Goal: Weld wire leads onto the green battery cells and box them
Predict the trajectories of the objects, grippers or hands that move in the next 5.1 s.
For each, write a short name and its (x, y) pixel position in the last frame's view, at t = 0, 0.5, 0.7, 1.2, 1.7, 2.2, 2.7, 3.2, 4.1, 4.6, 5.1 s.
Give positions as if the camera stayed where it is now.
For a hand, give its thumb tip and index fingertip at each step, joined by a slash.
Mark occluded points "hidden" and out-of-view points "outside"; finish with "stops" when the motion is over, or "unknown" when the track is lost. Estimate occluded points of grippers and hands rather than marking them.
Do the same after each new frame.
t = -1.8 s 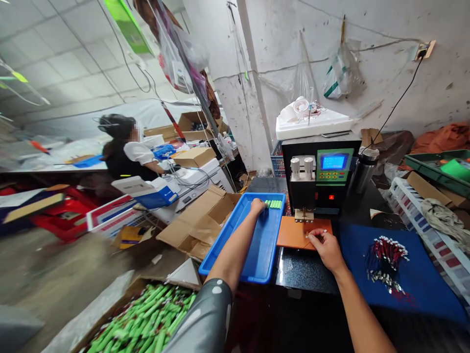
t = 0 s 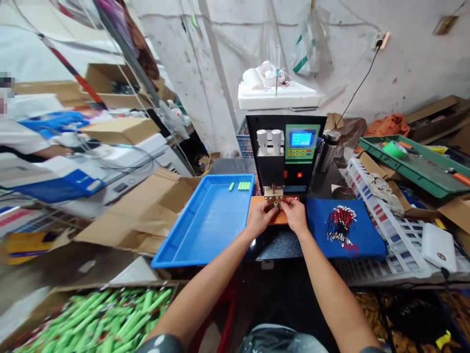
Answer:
green battery cell: (275, 204) (274, 204) (274, 204) (274, 204) (274, 204) (278, 208) (276, 214) (276, 216) (275, 204) stops
red and black wire lead: (281, 203) (279, 202) (279, 202) (279, 201) (279, 202) (286, 216) (277, 233) (286, 222) (281, 203) stops
left hand: (278, 209)/(279, 203) (277, 208)/(278, 202) (277, 208)/(278, 202) (276, 208)/(278, 203) (277, 208)/(278, 203) (281, 214)/(279, 213) (285, 221)/(279, 215) (284, 222)/(279, 211) (277, 209)/(278, 205) stops
right hand: (280, 202)/(280, 203) (277, 200)/(276, 202) (277, 201)/(276, 202) (277, 201)/(276, 202) (277, 202)/(276, 203) (285, 219)/(285, 219) (273, 238)/(276, 240) (289, 222)/(288, 219) (277, 202)/(280, 205) (276, 200)/(277, 205) (276, 200)/(275, 204)

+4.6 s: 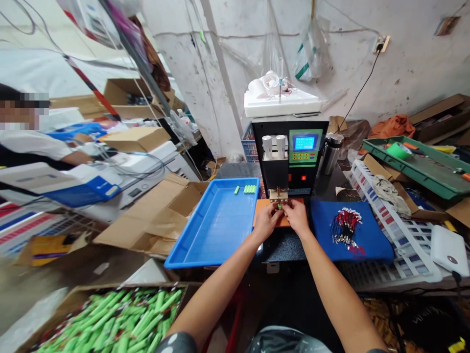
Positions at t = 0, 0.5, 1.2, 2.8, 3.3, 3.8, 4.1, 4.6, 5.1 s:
red and black wire lead: hidden hidden hidden hidden (351, 209) (327, 215) (305, 224) (284, 227) (286, 210)
left hand: (282, 211)/(284, 207) (281, 211)/(283, 208) (280, 211)/(282, 208) (128, 311)/(119, 330) unknown

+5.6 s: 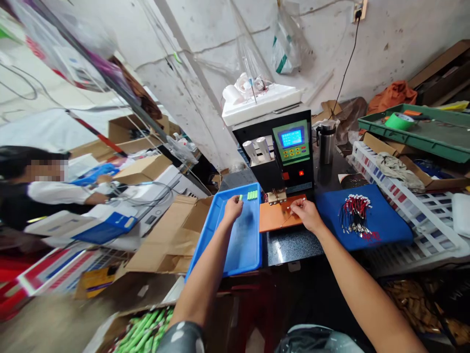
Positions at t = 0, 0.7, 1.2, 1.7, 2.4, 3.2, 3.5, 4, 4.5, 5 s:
green battery cell: (240, 198) (282, 206) (282, 205) (282, 206) (282, 206) (283, 206) (283, 206) (283, 206) (286, 210) (284, 217)
red and black wire lead: (292, 208) (289, 207) (287, 203) (287, 203) (286, 203) (286, 204) (287, 203) (292, 209) (291, 228) (291, 227)
left hand: (244, 201)/(245, 199) (287, 213)/(286, 210) (285, 211)/(286, 207) (286, 210)/(285, 207) (286, 210)/(286, 206) (285, 210)/(285, 206) (285, 211)/(285, 206) (288, 213)/(285, 213) (294, 220)/(290, 220) (285, 218)/(285, 213)
right hand: (291, 206)/(291, 208) (289, 207)/(291, 211) (285, 204)/(284, 206) (284, 203)/(284, 204) (283, 204)/(283, 204) (283, 204)/(282, 203) (283, 204)/(282, 203) (290, 209)/(293, 208) (284, 235)/(287, 234) (293, 227)/(294, 227)

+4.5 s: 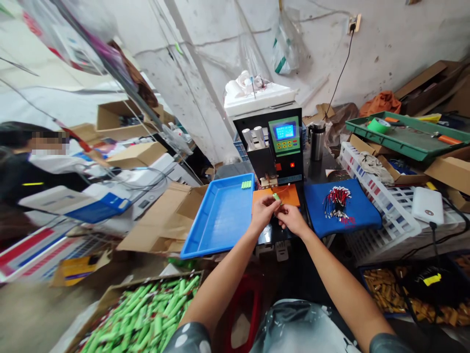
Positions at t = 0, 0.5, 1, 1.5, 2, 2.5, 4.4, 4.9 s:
red and black wire lead: (279, 209) (279, 206) (280, 193) (276, 189) (277, 190) (277, 190) hidden hidden
left hand: (282, 201)/(279, 202) (274, 199)/(275, 197) (275, 197)/(275, 200) (276, 196)/(276, 193) stops
right hand: (273, 213)/(276, 214) (281, 205)/(282, 207) (279, 192)/(281, 194) (275, 188)/(276, 192) (273, 188)/(274, 191) (273, 188)/(273, 191) (329, 181)/(328, 183) (330, 169)/(332, 173)

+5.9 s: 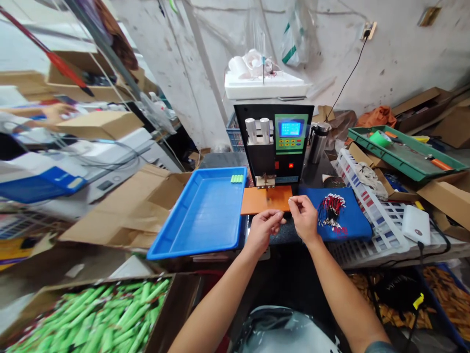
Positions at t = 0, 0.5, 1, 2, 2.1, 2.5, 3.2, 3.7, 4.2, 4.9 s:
green battery cell: (233, 178) (233, 178) (233, 178) (232, 176) (232, 175) (264, 193) stops
red and black wire lead: (286, 211) (275, 217) (270, 213) (281, 194) (280, 197) (279, 196) (272, 190) stops
left hand: (284, 213)/(283, 215) (279, 221)/(275, 227) (271, 218)/(269, 224) unknown
right hand: (291, 202)/(290, 201) (277, 217)/(277, 215) (269, 213)/(271, 217) (278, 192)/(279, 195) (280, 189)/(281, 192) (280, 189)/(282, 192) (271, 189)/(273, 190) (270, 190)/(269, 190) stops

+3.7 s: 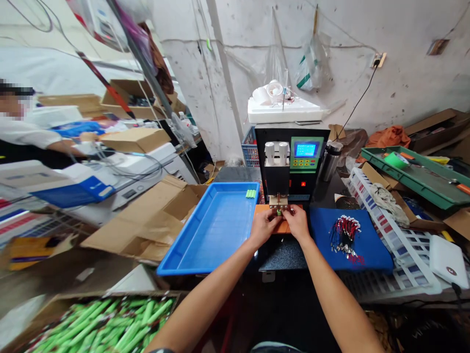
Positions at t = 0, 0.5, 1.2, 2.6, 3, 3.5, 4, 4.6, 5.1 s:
green battery cell: (279, 213) (278, 212) (279, 213) (282, 224) (283, 225) (283, 230) (279, 226) (279, 213) (279, 211)
red and black wire lead: (284, 210) (284, 209) (284, 210) (290, 230) (288, 234) (286, 245) (288, 233) (287, 212) (284, 210)
left hand: (282, 217)/(283, 212) (282, 217)/(283, 213) (281, 217)/(282, 212) (287, 229)/(285, 227) (289, 229)/(287, 227) (288, 231)/(284, 221) (287, 235)/(284, 220) (283, 218)/(282, 219) (280, 216)/(281, 213)
right hand: (282, 209)/(281, 209) (282, 209)/(280, 208) (282, 210)/(280, 209) (288, 238)/(288, 235) (282, 241)/(282, 239) (289, 254)/(288, 253) (293, 231)/(293, 230) (287, 210)/(290, 212) (282, 208)/(282, 211)

